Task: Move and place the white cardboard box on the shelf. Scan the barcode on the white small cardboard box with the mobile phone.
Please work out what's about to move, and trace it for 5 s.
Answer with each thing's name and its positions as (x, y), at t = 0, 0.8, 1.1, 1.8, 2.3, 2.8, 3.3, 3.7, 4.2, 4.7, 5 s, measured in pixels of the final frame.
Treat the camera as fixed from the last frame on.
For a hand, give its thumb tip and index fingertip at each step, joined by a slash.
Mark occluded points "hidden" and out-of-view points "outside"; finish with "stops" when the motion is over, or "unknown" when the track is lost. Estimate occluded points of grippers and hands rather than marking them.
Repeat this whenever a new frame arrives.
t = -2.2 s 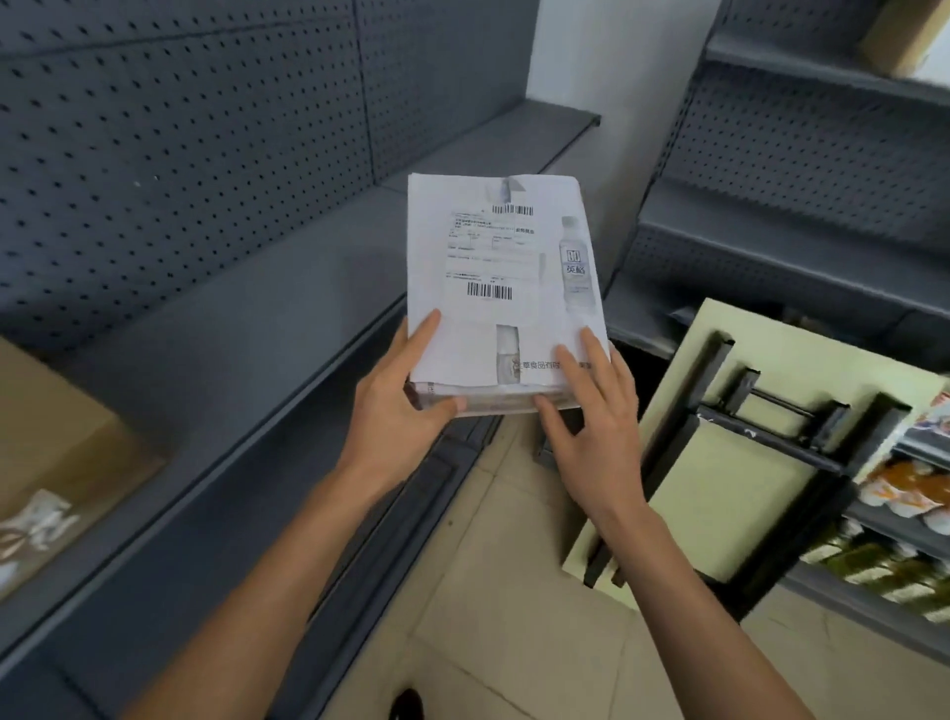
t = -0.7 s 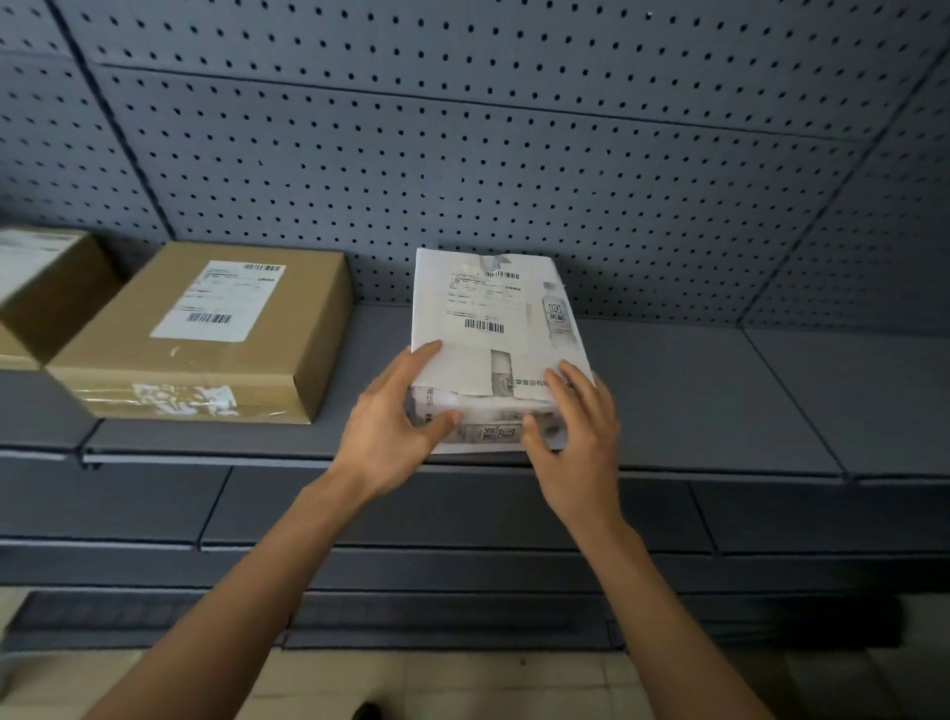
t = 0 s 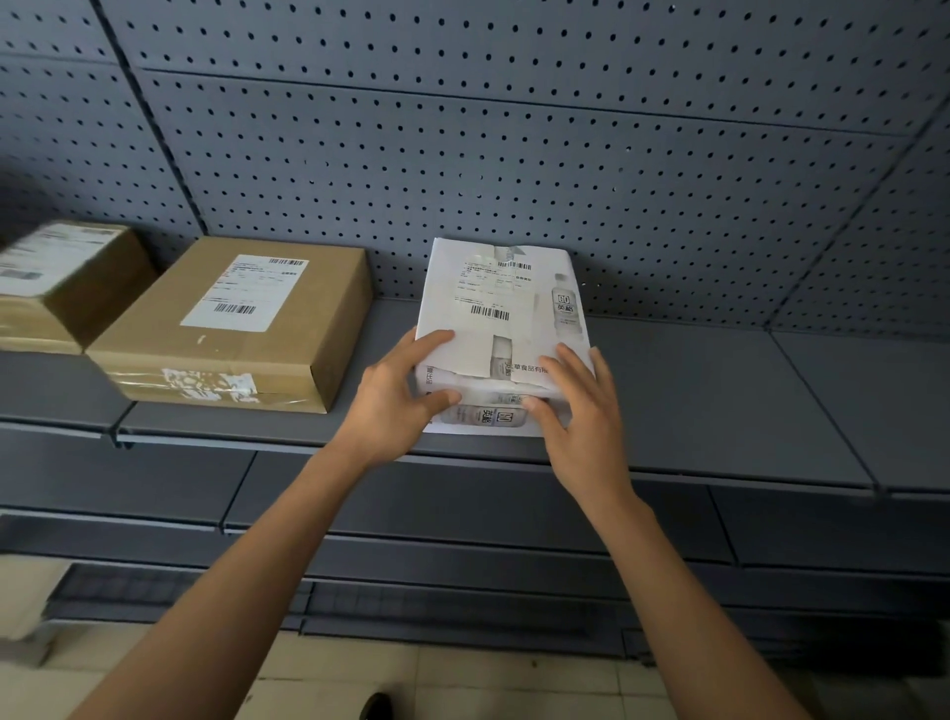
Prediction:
left hand: (451, 394)/(451, 337) (343, 412)/(332, 355) (71, 514)/(53, 446) outside outside outside outside outside outside outside outside
right hand: (530, 401)/(543, 366) (432, 410)/(433, 372) (214, 478)/(216, 426) outside outside outside outside outside outside outside outside

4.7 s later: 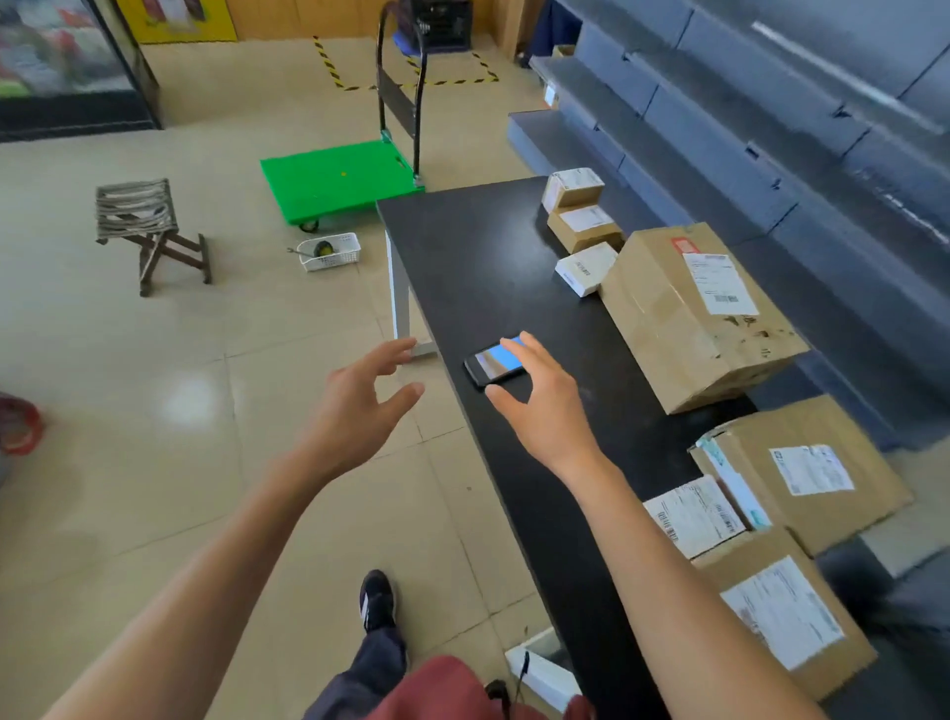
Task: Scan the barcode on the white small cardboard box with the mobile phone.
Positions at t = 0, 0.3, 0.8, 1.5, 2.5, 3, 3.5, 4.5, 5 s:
black mobile phone: (497, 362) (497, 362) (497, 362) (497, 362) (514, 368) (572, 424) (625, 519) (586, 529) (580, 472)
left hand: (418, 383)/(415, 338) (442, 340)/(449, 311) (520, 316)/(531, 301) (502, 323)/(512, 323) (500, 317)/(513, 325) (551, 356)/(566, 364) (607, 446)/(624, 454) (577, 449)/(593, 459) (546, 396)/(563, 401)
right hand: (491, 388)/(502, 340) (505, 353)/(519, 328) (563, 334)/(576, 320) (507, 365)/(540, 367) (482, 360)/(534, 377) (543, 402)/(593, 436) (595, 487)/(641, 537) (553, 493)/(605, 548) (553, 445)/(607, 488)

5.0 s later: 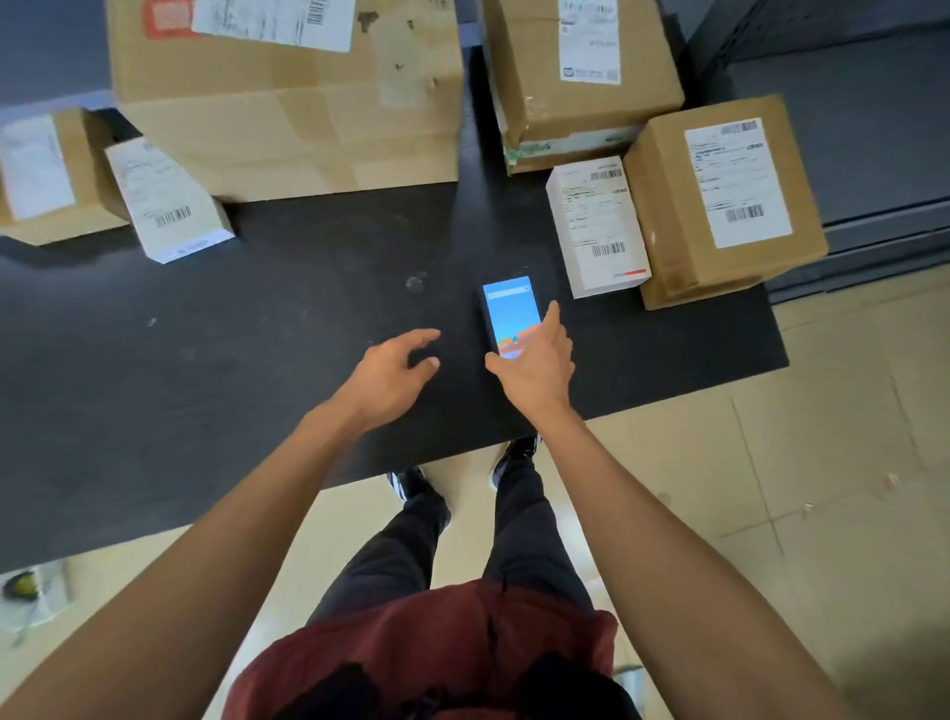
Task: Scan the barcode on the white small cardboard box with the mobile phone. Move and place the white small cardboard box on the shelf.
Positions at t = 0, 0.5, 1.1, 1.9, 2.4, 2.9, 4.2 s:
small white cardboard box: (597, 226) (597, 226) (597, 226) (598, 205) (857, 132) outside outside
left hand: (432, 359)/(436, 330) (465, 322)/(468, 294) (530, 294)/(534, 272) (521, 285)/(531, 258) (683, 255)/(722, 211) outside outside
right hand: (488, 356)/(553, 303) (492, 341)/(543, 298) (571, 282)/(614, 231) (571, 274)/(612, 218) (759, 252)/(896, 168) outside outside

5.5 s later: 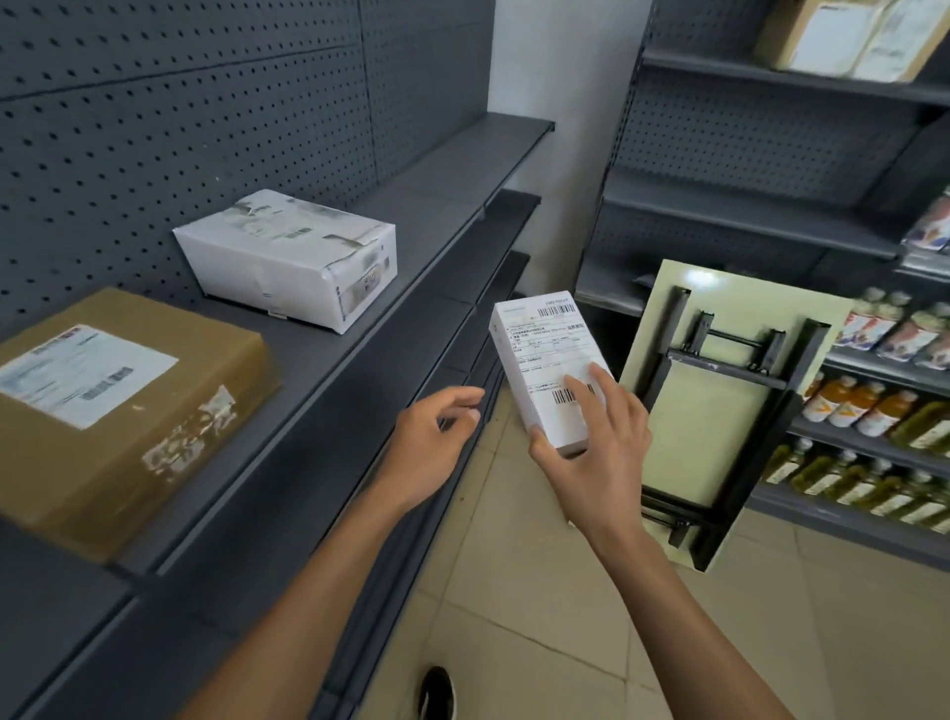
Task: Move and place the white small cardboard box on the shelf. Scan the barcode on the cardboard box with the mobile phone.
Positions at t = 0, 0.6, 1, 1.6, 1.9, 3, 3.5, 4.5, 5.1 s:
small white cardboard box: (549, 368) (551, 264) (572, 222) (487, 193) (439, 187) (394, 185) (407, 179) hidden hidden
left hand: (471, 414)/(484, 394) (492, 299)/(501, 286) (527, 252)/(534, 239) (459, 218)/(463, 205) (426, 210)/(429, 198) (402, 217)/(397, 207) (426, 221)/(418, 209) (486, 566)/(443, 571) outside
right hand: (536, 430)/(567, 385) (541, 302)/(563, 279) (567, 258)/(581, 232) (492, 224)/(495, 203) (446, 217)/(446, 197) (398, 217)/(391, 198) (416, 214)/(401, 193) (461, 468)/(400, 455) outside

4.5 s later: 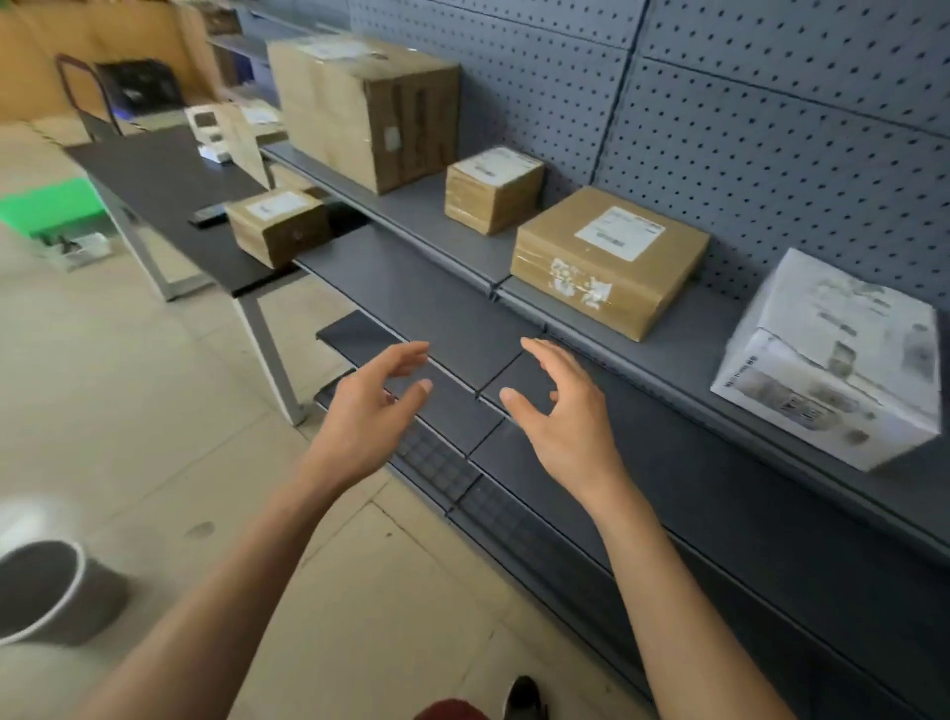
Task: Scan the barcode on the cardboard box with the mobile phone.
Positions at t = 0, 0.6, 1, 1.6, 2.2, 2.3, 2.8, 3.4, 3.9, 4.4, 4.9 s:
left hand: (427, 380)/(432, 344) (227, 318)/(227, 297) (155, 273)/(148, 255) (58, 191)/(58, 177) (48, 157)/(51, 147) (42, 149)/(43, 139) (29, 123)/(33, 115) (106, 107)/(115, 103) (176, 123)/(186, 123) (185, 139)/(196, 141) (179, 150)/(191, 154)
right hand: (507, 387)/(522, 338) (294, 309)/(296, 285) (216, 259)/(216, 239) (120, 188)/(123, 170) (117, 163)/(122, 156) (113, 157)/(117, 150) (101, 137)/(108, 133) (166, 141)/(176, 139) (214, 170)/(230, 173) (203, 202)/(232, 216) (202, 212)/(238, 212)

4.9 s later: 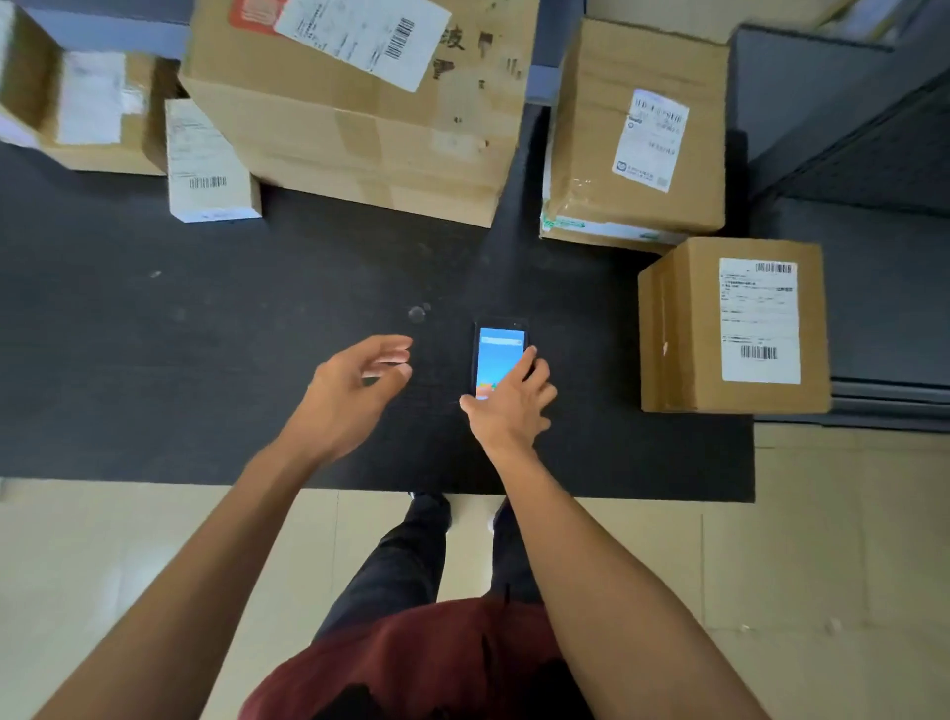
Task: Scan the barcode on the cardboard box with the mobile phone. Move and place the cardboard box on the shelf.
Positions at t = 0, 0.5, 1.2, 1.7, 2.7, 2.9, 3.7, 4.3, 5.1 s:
black mobile phone: (499, 365) (523, 362) (785, 434) (835, 488) (873, 514) (877, 523) (638, 428) (558, 402) (602, 439)
left hand: (402, 367)/(411, 344) (486, 355)/(501, 335) (691, 431)/(701, 412) (757, 467)/(764, 444) (731, 467)/(741, 446) (722, 464)/(734, 444) (571, 409)/(581, 393) (484, 406)/(498, 393) (621, 403)/(641, 385)
right hand: (462, 400)/(532, 352) (498, 399)/(549, 355) (739, 465)/(781, 433) (782, 520)/(826, 480) (810, 543)/(862, 506) (817, 554)/(871, 520) (596, 469)/(659, 409) (523, 428)/(584, 392) (688, 423)/(709, 392)

